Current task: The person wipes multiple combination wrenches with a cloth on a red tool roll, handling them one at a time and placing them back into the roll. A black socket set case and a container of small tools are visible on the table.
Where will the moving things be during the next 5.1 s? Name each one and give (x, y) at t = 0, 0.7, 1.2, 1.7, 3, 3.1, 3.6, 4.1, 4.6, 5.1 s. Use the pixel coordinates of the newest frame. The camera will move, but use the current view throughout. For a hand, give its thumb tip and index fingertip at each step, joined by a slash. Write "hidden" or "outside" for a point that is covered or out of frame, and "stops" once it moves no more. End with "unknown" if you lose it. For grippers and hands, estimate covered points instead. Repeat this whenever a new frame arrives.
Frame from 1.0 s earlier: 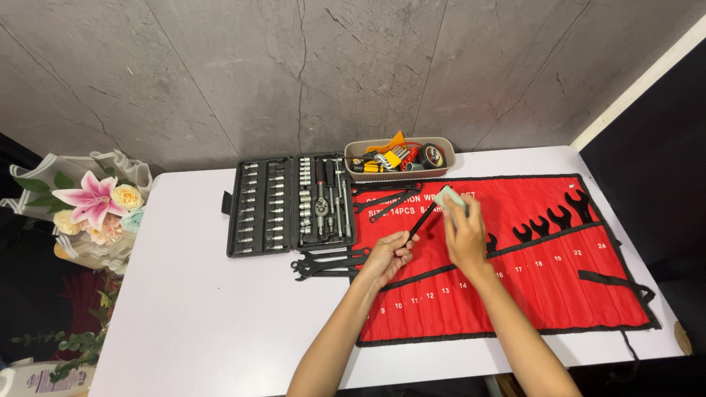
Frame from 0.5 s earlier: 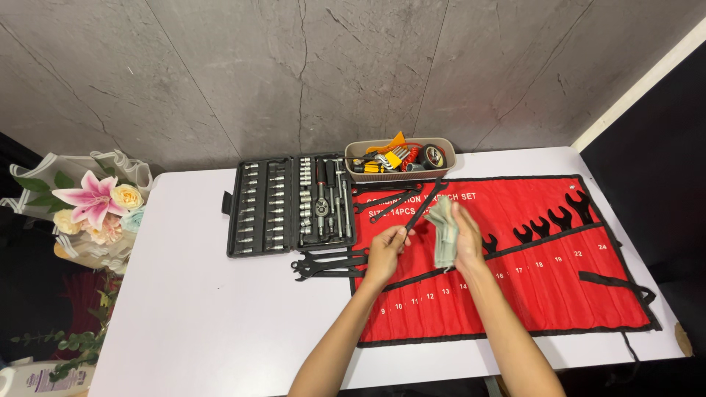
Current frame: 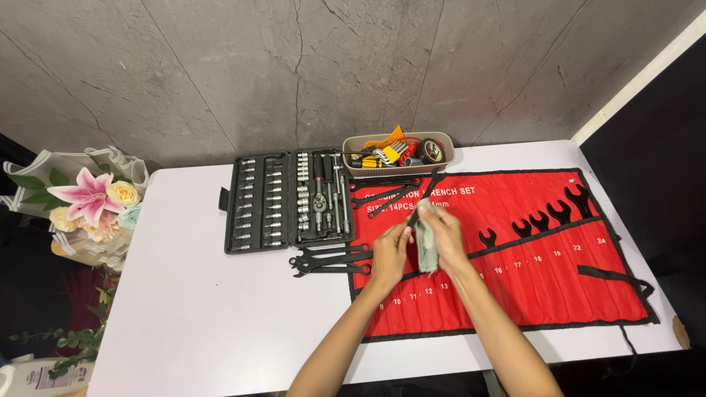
black combination wrench: (424, 200) (420, 225) (412, 219) (410, 211) (414, 213) (416, 214) (420, 204) (424, 209) (429, 218) (433, 209)
pale green cloth: (426, 237) (438, 268) (451, 278) (458, 247) (443, 204) (443, 206) (433, 211) (442, 234) (450, 232) (438, 255)
left hand: (408, 229)/(411, 227) (425, 193)/(414, 200) (414, 188)/(405, 193) (386, 199)/(383, 201) (396, 223)/(395, 218) (397, 222)/(395, 216) (398, 222)/(394, 216) (402, 229)/(398, 223) (411, 240)/(409, 236) (415, 237)/(415, 235)
right hand: (424, 210)/(416, 213) (422, 240)/(416, 247) (437, 245)/(430, 251) (453, 228)/(462, 207) (441, 210)/(445, 200) (440, 212)/(444, 201) (431, 220)/(431, 204) (450, 204)/(436, 205) (454, 193)/(449, 204) (430, 216)/(421, 221)

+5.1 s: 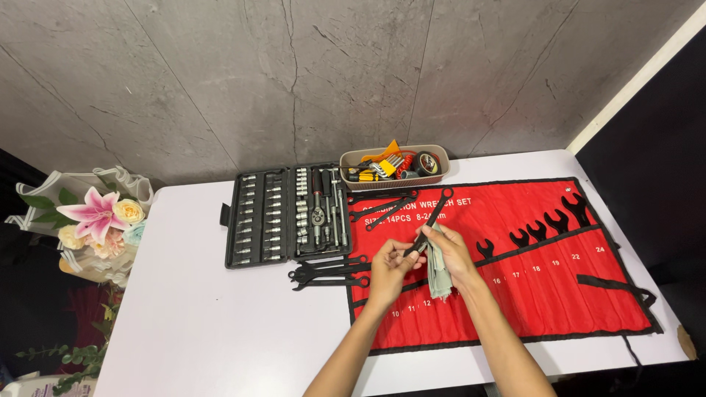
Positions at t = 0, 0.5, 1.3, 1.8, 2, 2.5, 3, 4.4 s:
black combination wrench: (431, 222) (411, 238) (420, 237) (419, 226) (417, 224) (412, 231) (413, 231) (404, 236)
pale green cloth: (437, 268) (433, 294) (472, 254) (417, 230) (452, 210) (418, 232) (425, 231) (428, 225)
left hand: (413, 250)/(414, 248) (418, 206)/(415, 214) (396, 240)/(396, 246) (394, 243)/(399, 227) (390, 243)/(396, 227) (395, 237)/(397, 239) (392, 235)/(400, 246) (387, 248)/(385, 261)
right hand: (428, 229)/(420, 234) (408, 259)/(401, 265) (466, 221)/(455, 224) (423, 238)/(420, 219) (445, 226)/(444, 207) (426, 240)/(424, 220) (425, 241)/(422, 224) (430, 236)/(420, 218)

